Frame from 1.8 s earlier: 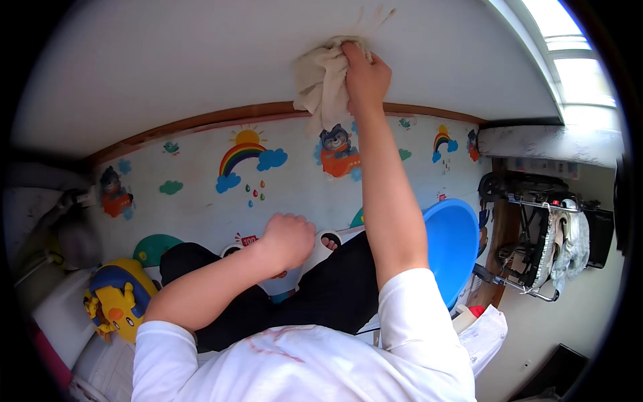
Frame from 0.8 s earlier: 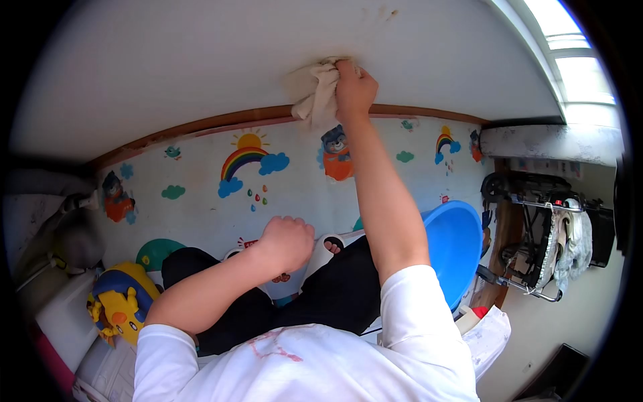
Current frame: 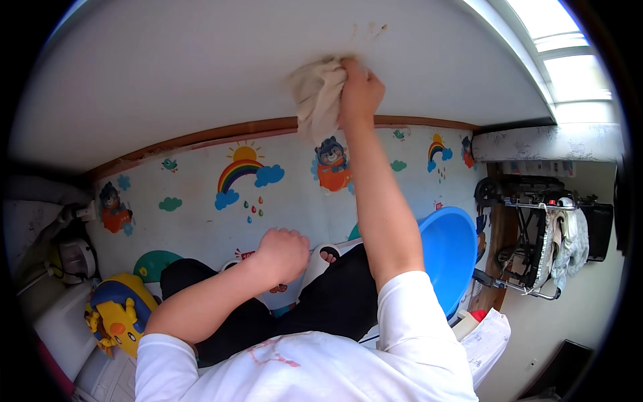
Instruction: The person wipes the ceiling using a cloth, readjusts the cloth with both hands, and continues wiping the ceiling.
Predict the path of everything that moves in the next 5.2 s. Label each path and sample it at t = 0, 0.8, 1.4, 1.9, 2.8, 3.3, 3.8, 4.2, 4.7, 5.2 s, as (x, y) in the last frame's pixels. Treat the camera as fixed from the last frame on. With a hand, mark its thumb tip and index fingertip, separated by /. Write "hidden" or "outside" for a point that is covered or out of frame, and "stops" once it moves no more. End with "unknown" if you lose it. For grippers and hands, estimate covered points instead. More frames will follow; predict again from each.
beige cleaning cloth: (320, 92) (318, 89) (321, 91) (324, 78) (318, 95) (325, 85) (321, 94) (336, 84) (323, 85) (328, 85)
right hand: (348, 62)/(342, 72) (351, 55)/(341, 63) (355, 57)/(348, 68) (358, 46)/(349, 59) (353, 59)/(344, 70) (360, 59)/(351, 67) (359, 62)/(350, 68) (378, 50)/(366, 54) (362, 53)/(351, 58) (370, 48)/(360, 53)

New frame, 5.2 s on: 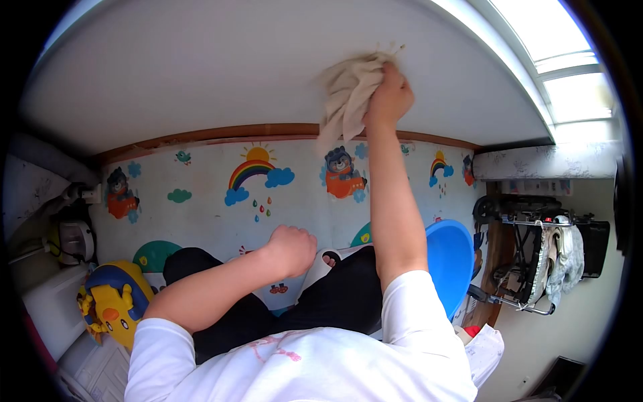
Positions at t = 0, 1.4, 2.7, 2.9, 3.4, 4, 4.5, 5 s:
beige cleaning cloth: (350, 93) (356, 97) (374, 79) (371, 89) (374, 86) (375, 76) (374, 77) (361, 97)
right hand: (389, 64)/(379, 68) (393, 67)/(388, 77) (414, 55)/(402, 60) (407, 62)/(398, 67) (408, 57)/(400, 64) (414, 49)/(403, 57) (409, 51)/(403, 60) (391, 63)/(396, 78)

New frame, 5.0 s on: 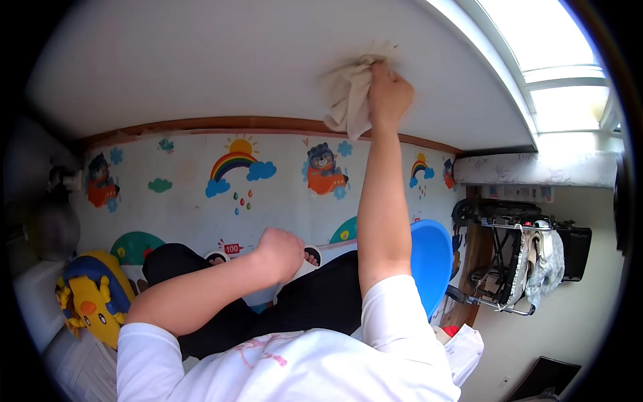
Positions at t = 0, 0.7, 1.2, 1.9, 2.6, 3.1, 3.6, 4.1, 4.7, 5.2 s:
beige cleaning cloth: (352, 92) (341, 75) (336, 91) (344, 74) (345, 75) (340, 85) (341, 85) (344, 71) (342, 79) (346, 69)
right hand: (384, 61)/(387, 76) (371, 50)/(371, 57) (367, 62)/(367, 71) (380, 45)/(379, 60) (382, 42)/(376, 56) (373, 53)/(370, 64) (374, 52)/(372, 68) (385, 39)/(378, 53) (378, 48)/(376, 62) (386, 36)/(377, 46)

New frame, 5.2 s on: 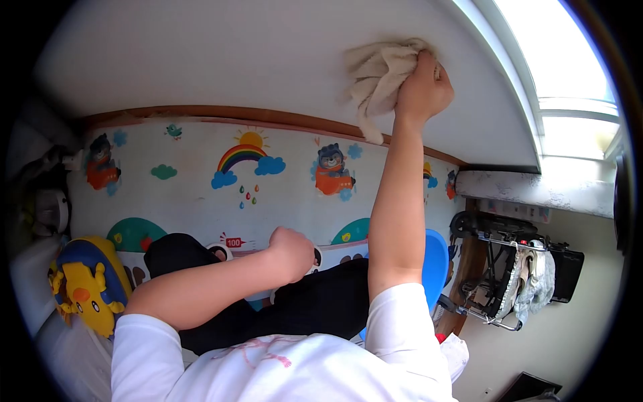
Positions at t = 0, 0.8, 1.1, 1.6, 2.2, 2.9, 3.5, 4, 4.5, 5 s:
beige cleaning cloth: (381, 78) (386, 76) (379, 91) (386, 80) (366, 85) (390, 81) (371, 84) (374, 92) (376, 83) (372, 88)
right hand: (426, 53)/(414, 60) (433, 56)/(423, 60) (420, 60)/(414, 64) (424, 59)/(416, 66) (405, 61)/(401, 67) (420, 64)/(423, 62) (398, 67)/(404, 64) stops

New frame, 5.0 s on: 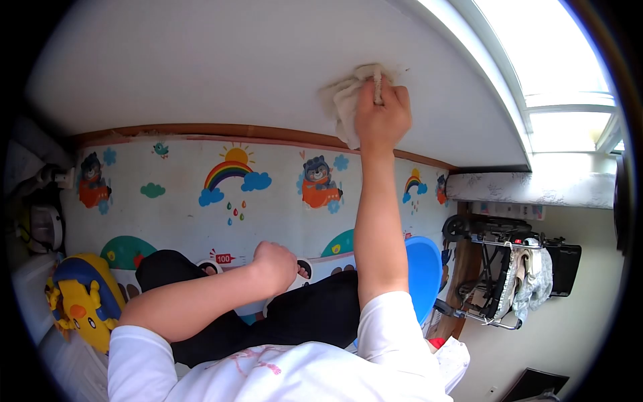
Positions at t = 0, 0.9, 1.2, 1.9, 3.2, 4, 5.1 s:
beige cleaning cloth: (348, 100) (356, 93) (384, 92) (345, 100) (371, 101) (369, 100) (362, 90)
right hand: (372, 82)/(382, 75) (381, 76)/(389, 71) (418, 73)/(425, 69) (378, 80)/(385, 76) (400, 81)/(409, 78) (403, 81)/(413, 76) (378, 81)/(389, 76)

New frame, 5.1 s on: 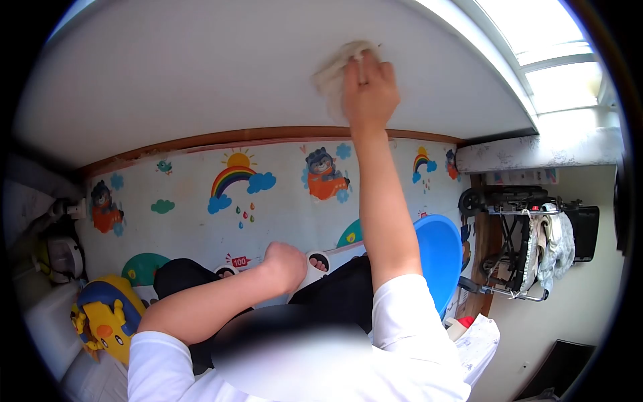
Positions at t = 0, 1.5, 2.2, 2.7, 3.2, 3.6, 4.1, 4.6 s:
beige cleaning cloth: (338, 74) (335, 70) (357, 75) (348, 78) (338, 87) stops
left hand: (289, 275)/(290, 265) (291, 272)/(289, 264) (293, 274)/(290, 265) (288, 280)/(289, 268) (286, 283)/(288, 271) (281, 290)/(287, 270) (284, 287)/(287, 270) (287, 281)/(289, 269)
right hand: (351, 62)/(362, 54) (353, 56)/(363, 49) (384, 54)/(394, 48) (370, 59)/(379, 52) (356, 70)/(364, 62) (358, 69)/(366, 60) (365, 68)/(374, 59) (367, 66)/(376, 57)

